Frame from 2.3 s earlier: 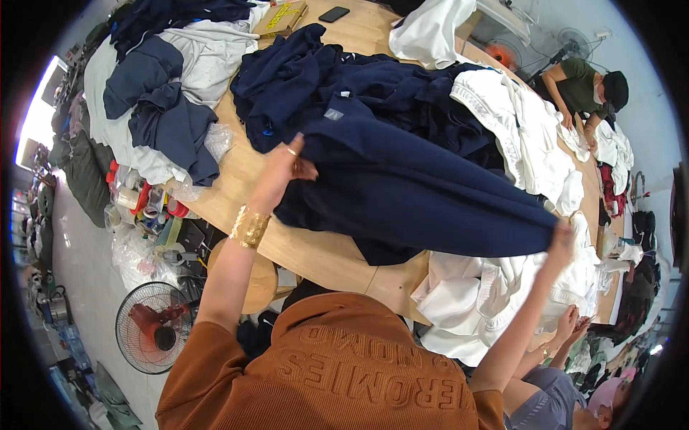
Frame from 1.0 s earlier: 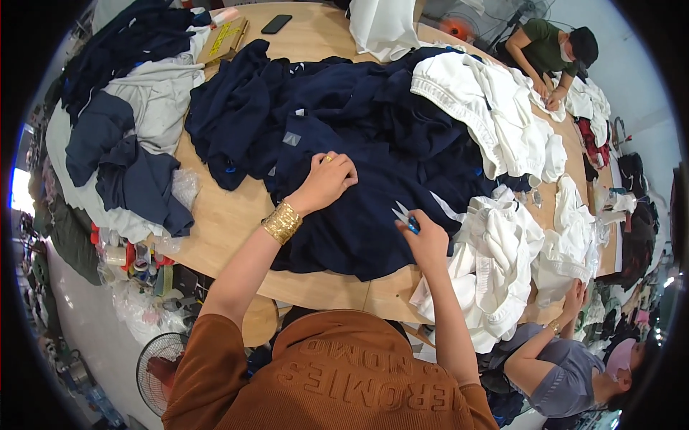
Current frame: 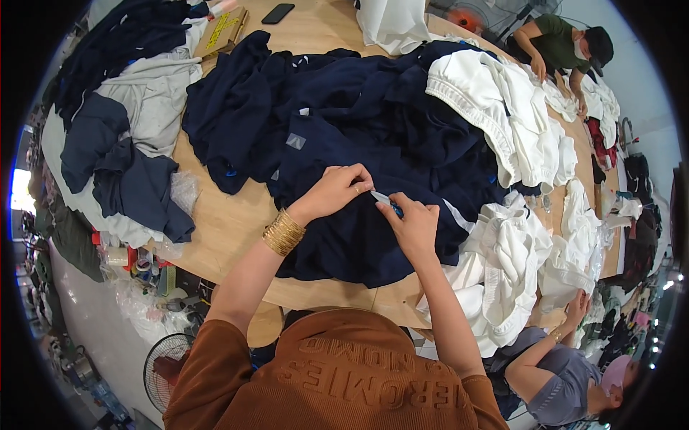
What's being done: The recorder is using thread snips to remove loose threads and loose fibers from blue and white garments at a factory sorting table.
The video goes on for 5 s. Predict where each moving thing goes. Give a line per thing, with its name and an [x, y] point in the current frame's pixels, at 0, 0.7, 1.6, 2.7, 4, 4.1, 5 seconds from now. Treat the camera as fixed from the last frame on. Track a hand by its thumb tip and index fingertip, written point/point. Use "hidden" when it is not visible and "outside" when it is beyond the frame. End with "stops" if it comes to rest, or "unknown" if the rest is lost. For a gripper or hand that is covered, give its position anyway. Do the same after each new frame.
navy blue pants with white stripe: [347, 210] [345, 209] [354, 228] [359, 245] [366, 241] [358, 236] [364, 252]
blue-handled thread snips: [389, 203] [431, 219] [424, 253] [440, 295] [456, 259] [444, 280] [477, 287]
left hand: [369, 183]/[366, 183] [281, 170]/[279, 177] [343, 246]/[316, 249] [379, 297]/[365, 250] [348, 266]/[358, 239] [417, 280]/[429, 259] [416, 312]/[410, 310]
right hand: [381, 204]/[393, 201] [419, 220]/[432, 215] [402, 247]/[407, 240] [420, 286]/[430, 279] [430, 277]/[429, 266] [421, 294]/[420, 285] [448, 288]/[454, 276]

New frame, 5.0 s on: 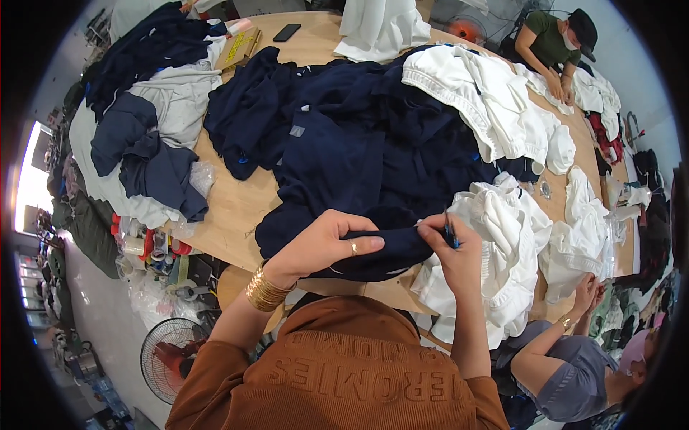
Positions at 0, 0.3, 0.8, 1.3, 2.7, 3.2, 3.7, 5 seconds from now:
blue-handled thread snips: [450, 233] [417, 258] [414, 258] [416, 259] [440, 239] [449, 239] [451, 238] [460, 256]
left hand: [381, 246]/[380, 251] [382, 235]/[382, 242] [382, 238]/[381, 249] [381, 240]/[382, 246] [369, 236]/[369, 246] unknown
right hand: [419, 233]/[425, 224] [403, 265]/[421, 241] [401, 262]/[418, 248] [402, 262]/[419, 252] [408, 248]/[406, 245] [414, 248]/[414, 246] [414, 248]/[415, 244] [467, 240]/[442, 233]

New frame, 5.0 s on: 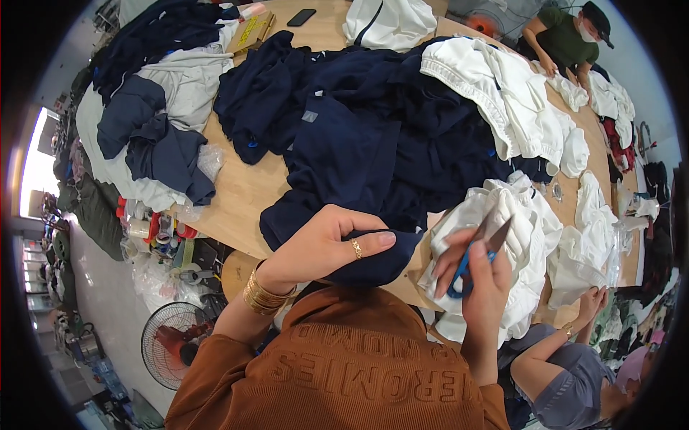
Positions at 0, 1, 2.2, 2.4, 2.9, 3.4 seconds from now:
blue-handled thread snips: [476, 256] [431, 263] [424, 258] [424, 255] stops
left hand: [392, 238]/[384, 249] [388, 223]/[384, 236] [390, 221]/[386, 231] [389, 221]/[383, 230] stops
right hand: [485, 241]/[459, 231] [409, 270]/[423, 252] [408, 260]/[418, 248] [411, 257]/[421, 247] stops

